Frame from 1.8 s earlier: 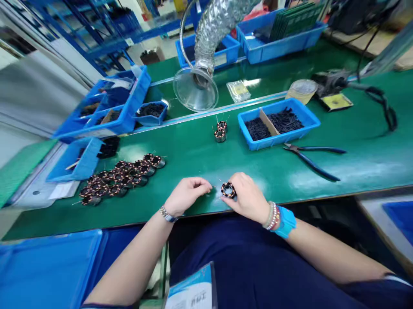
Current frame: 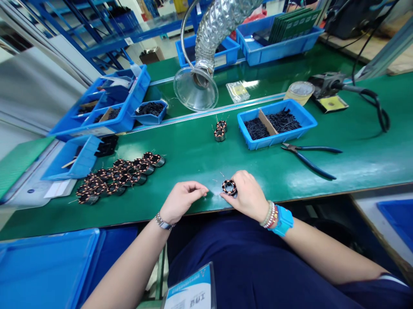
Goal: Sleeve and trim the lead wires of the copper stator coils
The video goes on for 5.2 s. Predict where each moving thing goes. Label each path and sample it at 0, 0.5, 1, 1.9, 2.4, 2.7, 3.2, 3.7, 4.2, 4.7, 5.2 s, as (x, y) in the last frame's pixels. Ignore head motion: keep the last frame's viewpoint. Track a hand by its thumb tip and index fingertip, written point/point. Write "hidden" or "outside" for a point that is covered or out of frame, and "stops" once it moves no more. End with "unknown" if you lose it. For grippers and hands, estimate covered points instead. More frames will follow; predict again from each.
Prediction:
copper-wound stator coil: (229, 188) (227, 189) (213, 183) (217, 190) (213, 144) stops
copper-wound stator coil: (158, 160) (158, 160) (158, 160) (158, 160) (158, 160) (164, 163) (174, 168) (219, 199) stops
left hand: (208, 191)/(209, 194) (216, 188)/(215, 193) (209, 178)/(208, 175) (221, 198)/(215, 182) (221, 150)/(210, 136) (175, 160)/(166, 148) (178, 170)/(177, 169) (224, 211)/(222, 190) (229, 209)/(225, 192) stops
right hand: (223, 193)/(231, 186) (226, 198)/(225, 181) (227, 193)/(226, 184) (238, 184)/(235, 172) (242, 187)/(239, 177) (257, 147)/(253, 144) (255, 133)/(254, 135) (256, 157)/(255, 159) (235, 189)/(238, 194) (233, 185)/(236, 188) (231, 188)/(229, 192)

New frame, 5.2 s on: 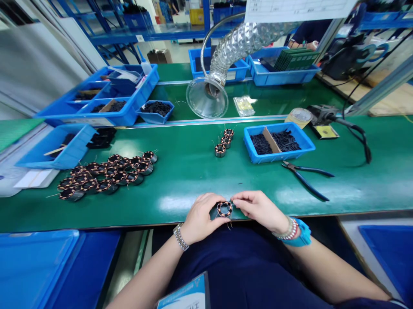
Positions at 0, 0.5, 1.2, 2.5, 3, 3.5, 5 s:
copper-wound stator coil: (224, 209) (224, 209) (225, 210) (226, 209) (226, 210) (225, 210) (225, 225)
left hand: (231, 220)/(228, 204) (231, 220)/(227, 203) (233, 220)/(234, 200) (233, 220)/(233, 200) (233, 220)/(234, 199) (234, 220)/(233, 200) (223, 224)/(232, 220)
right hand: (234, 200)/(231, 203) (233, 197)/(234, 199) (244, 184)/(241, 185) (236, 197)/(233, 196) (236, 196)/(232, 195) (235, 202)/(229, 202) (245, 229)/(235, 229)

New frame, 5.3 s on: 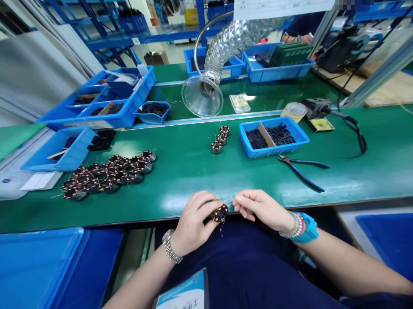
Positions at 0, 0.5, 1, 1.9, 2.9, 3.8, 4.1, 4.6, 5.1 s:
copper-wound stator coil: (219, 214) (222, 218) (219, 211) (218, 202) (219, 201) (223, 196) stops
left hand: (220, 216)/(225, 205) (220, 217)/(227, 209) (219, 213)/(224, 205) (228, 208)/(224, 196) (228, 208)/(226, 193) (195, 184)/(192, 185) (208, 188)/(208, 194) stops
right hand: (235, 198)/(234, 208) (234, 210)/(236, 217) (234, 201)/(234, 209) (229, 199)/(222, 195) (231, 206)/(220, 198) (219, 205)/(217, 191) stops

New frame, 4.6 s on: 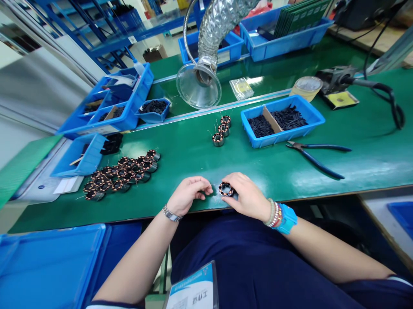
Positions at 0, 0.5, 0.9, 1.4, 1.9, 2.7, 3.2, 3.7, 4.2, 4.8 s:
left hand: (211, 184)/(211, 188) (212, 184)/(212, 189) (212, 185)/(212, 188) (204, 180)/(206, 184) (216, 188)/(216, 191) (209, 188)/(210, 192) (208, 185)/(208, 190) (215, 194)/(214, 192) (215, 193)/(212, 198) (226, 199)/(224, 189)
right hand: (223, 198)/(221, 185) (223, 198)/(221, 185) (223, 198)/(221, 184) (222, 198)/(222, 185) (221, 198)/(223, 186) (220, 197)/(224, 187) (221, 197)/(225, 187) (220, 197)/(228, 186) (221, 196)/(229, 187) (225, 200)/(232, 190)

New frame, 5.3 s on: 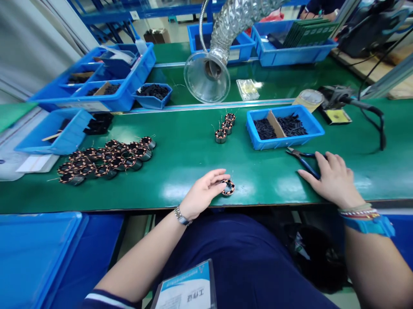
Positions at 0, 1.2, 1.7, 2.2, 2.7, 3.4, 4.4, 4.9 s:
copper-wound stator coil: (227, 188) (227, 189) (228, 189) (228, 188) (227, 189) (227, 189) (228, 134) (229, 135)
blue-handled cutting pliers: (308, 163) (261, 182) (260, 182) (265, 179) (250, 186) (250, 186) (291, 164) (297, 166)
left hand: (227, 185)/(227, 172) (238, 177)/(236, 177) (238, 176)/(235, 177) (219, 183)/(218, 180) (225, 182)/(223, 183) (226, 182)/(224, 182) (230, 142)/(230, 133) (168, 175)/(164, 163)
right hand: (300, 171)/(316, 153) (260, 190)/(256, 174) (260, 190)/(256, 175) (263, 188)/(260, 170) (250, 194)/(247, 178) (249, 194)/(245, 179) (287, 171)/(293, 157) (290, 143)/(284, 138)

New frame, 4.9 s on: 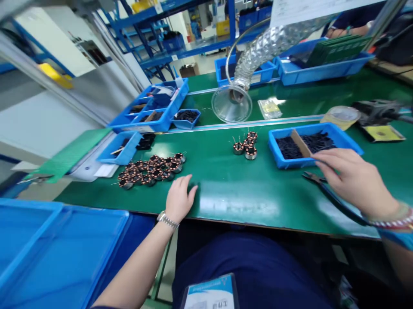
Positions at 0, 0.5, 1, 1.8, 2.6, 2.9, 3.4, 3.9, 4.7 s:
copper-wound stator coil: (176, 167) (186, 177) (243, 208) (246, 212) stops
left hand: (194, 187)/(191, 176) (190, 179)/(187, 176) (244, 216)/(245, 213) (250, 222)/(251, 205) stops
right hand: (315, 164)/(308, 158) (283, 150)/(282, 153) (284, 150)/(282, 151) (258, 214)/(250, 208) (262, 187)/(265, 196) (287, 149)/(286, 152) (285, 149)/(284, 150) (286, 149)/(284, 152) (259, 202)/(254, 200)

